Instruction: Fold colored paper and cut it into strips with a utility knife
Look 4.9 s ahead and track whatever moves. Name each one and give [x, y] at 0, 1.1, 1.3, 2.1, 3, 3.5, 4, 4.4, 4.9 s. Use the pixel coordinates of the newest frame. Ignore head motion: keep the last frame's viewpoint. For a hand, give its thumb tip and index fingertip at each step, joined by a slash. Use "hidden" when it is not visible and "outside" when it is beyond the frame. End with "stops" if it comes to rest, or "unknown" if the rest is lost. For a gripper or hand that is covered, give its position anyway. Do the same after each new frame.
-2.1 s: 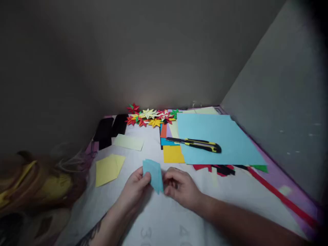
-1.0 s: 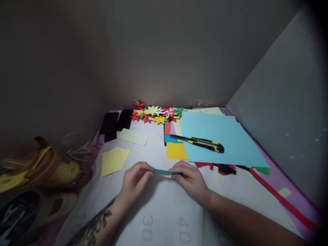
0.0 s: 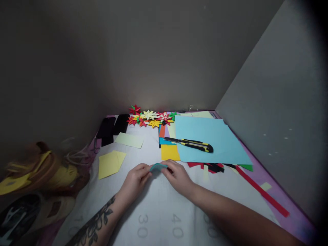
stack of small blue paper squares: [158, 167] [151, 172] [152, 173] [113, 160] stops
black and yellow utility knife: [192, 143] [192, 143] [192, 143] [192, 143] [199, 130] [203, 128] [196, 132] [201, 128] [210, 130]
large light blue paper sheet: [208, 137] [208, 137] [208, 137] [208, 137] [208, 137] [208, 137] [208, 137] [212, 139] [221, 141]
left hand: [150, 173]/[156, 172] [157, 185]/[145, 157] [157, 186]/[146, 157] [116, 167]/[103, 149] [185, 146]/[182, 142] [200, 158]/[199, 159] unknown
right hand: [164, 169]/[159, 167] [157, 190]/[154, 183] [158, 191]/[155, 182] [161, 195]/[154, 186] [201, 136]/[201, 129] [204, 135]/[203, 127] [198, 137]/[197, 130] [201, 136]/[201, 128] [204, 133]/[202, 129]

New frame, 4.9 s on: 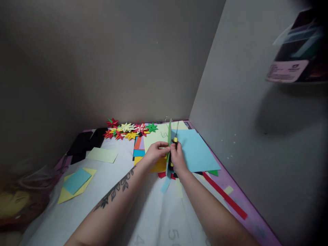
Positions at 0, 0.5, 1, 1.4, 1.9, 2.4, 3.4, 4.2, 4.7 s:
black and yellow utility knife: [175, 141] [184, 142] [186, 142] [186, 142] [186, 142] [185, 142] [182, 141] [188, 135] [174, 139]
pink paper sheet: hidden hidden hidden hidden hidden [174, 133] [172, 134] [174, 127] [114, 118]
large light blue paper sheet: [192, 150] [196, 151] [198, 152] [198, 151] [199, 152] [199, 152] [199, 151] [199, 150] [187, 141]
green paper sheet: [170, 133] [174, 137] [178, 136] [177, 135] [178, 135] [173, 134] [170, 135] [153, 135] [153, 135]
left hand: [172, 149]/[169, 146] [181, 155]/[173, 146] [181, 150]/[175, 147] [171, 153]/[176, 140] [177, 151]/[175, 144] [176, 148]/[175, 148] [171, 149]/[172, 146] [165, 138]/[167, 141] [85, 135]/[82, 137]
right hand: [172, 144]/[172, 140] [178, 143]/[175, 141] [181, 142]/[176, 141] [182, 142]/[176, 141] [181, 142]/[175, 141] [182, 142]/[177, 142] [177, 143]/[176, 141] [180, 142]/[184, 134] [167, 142]/[168, 135]

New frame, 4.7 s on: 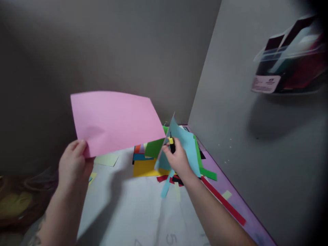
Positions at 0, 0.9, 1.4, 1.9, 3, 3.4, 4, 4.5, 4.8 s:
black and yellow utility knife: [172, 143] [172, 159] [172, 159] [172, 159] [172, 159] [172, 159] hidden hidden hidden
pink paper sheet: [115, 123] [113, 186] [116, 188] [113, 195] [113, 202] [113, 200] [107, 182] [114, 202] [113, 203]
pink paper sheet: hidden hidden hidden hidden hidden [145, 207] [178, 152] [168, 152] [168, 152]
large light blue paper sheet: [184, 146] [133, 153] stops
left hand: [88, 139]/[86, 141] [54, 191]/[57, 185] [107, 183]/[113, 176] [116, 195]/[113, 207] [112, 211]/[120, 203] [108, 203]/[100, 210] [96, 185]/[95, 190] [113, 203]/[114, 208] [107, 212]/[118, 206]
right hand: [165, 146]/[167, 140] [147, 168]/[149, 166] [134, 206]/[123, 200] [120, 230]/[118, 202] [122, 225]/[123, 192] [144, 179]/[134, 173] [185, 151]/[198, 142] [114, 221]/[121, 182] unknown

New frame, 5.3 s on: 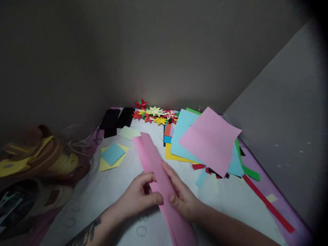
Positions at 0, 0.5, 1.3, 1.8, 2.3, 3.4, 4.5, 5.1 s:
pink paper sheet: [161, 184] [161, 184] [161, 186] [159, 175] [161, 164] [153, 174] [157, 156] [156, 155]
left hand: [166, 198]/[168, 183] [163, 193]/[168, 183] [164, 189]/[165, 187] [143, 169]/[146, 167] [135, 160]/[129, 156] [134, 161]/[133, 156] [118, 186]/[134, 157] [141, 183]/[144, 171]

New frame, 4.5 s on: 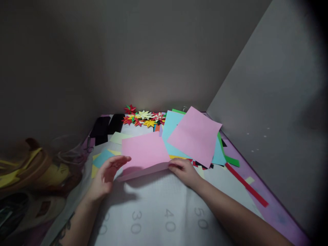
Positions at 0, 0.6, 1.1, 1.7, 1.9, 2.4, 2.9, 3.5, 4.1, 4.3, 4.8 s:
pink paper sheet: [145, 156] [145, 156] [145, 156] [139, 160] stops
left hand: [107, 186]/[123, 159] [131, 182]/[134, 171] [128, 183]/[135, 177] [125, 183]/[134, 175] [125, 184]/[134, 176] [125, 183]/[134, 177] [126, 182]/[133, 177] [126, 182]/[133, 176] [125, 182]/[132, 176] [125, 183]/[131, 180] [125, 183]/[130, 178]
right hand: [169, 166]/[167, 170] [169, 165]/[168, 169] [164, 170]/[162, 172] [159, 179]/[156, 172] [159, 178]/[151, 174] [155, 178]/[151, 174] [156, 182]/[152, 177] [156, 183]/[152, 176] [154, 183]/[150, 176] [157, 180]/[153, 171] [157, 181]/[152, 175]

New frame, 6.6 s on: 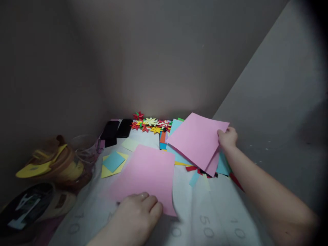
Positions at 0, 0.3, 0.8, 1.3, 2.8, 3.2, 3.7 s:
pink paper sheet: [146, 178] [146, 176] [158, 192] [154, 150] [149, 161] stops
left hand: [153, 209]/[156, 213] [150, 208]/[157, 205] [132, 239]/[153, 219] [116, 163]/[121, 153] [128, 182]/[127, 187] [128, 192]/[129, 193] [130, 182]/[125, 192]
right hand: [218, 130]/[222, 127] [183, 185]/[175, 160] [183, 213]/[176, 210] [183, 145]/[175, 141] [173, 174]/[174, 179] [176, 180]/[173, 184] [174, 173]/[177, 182]

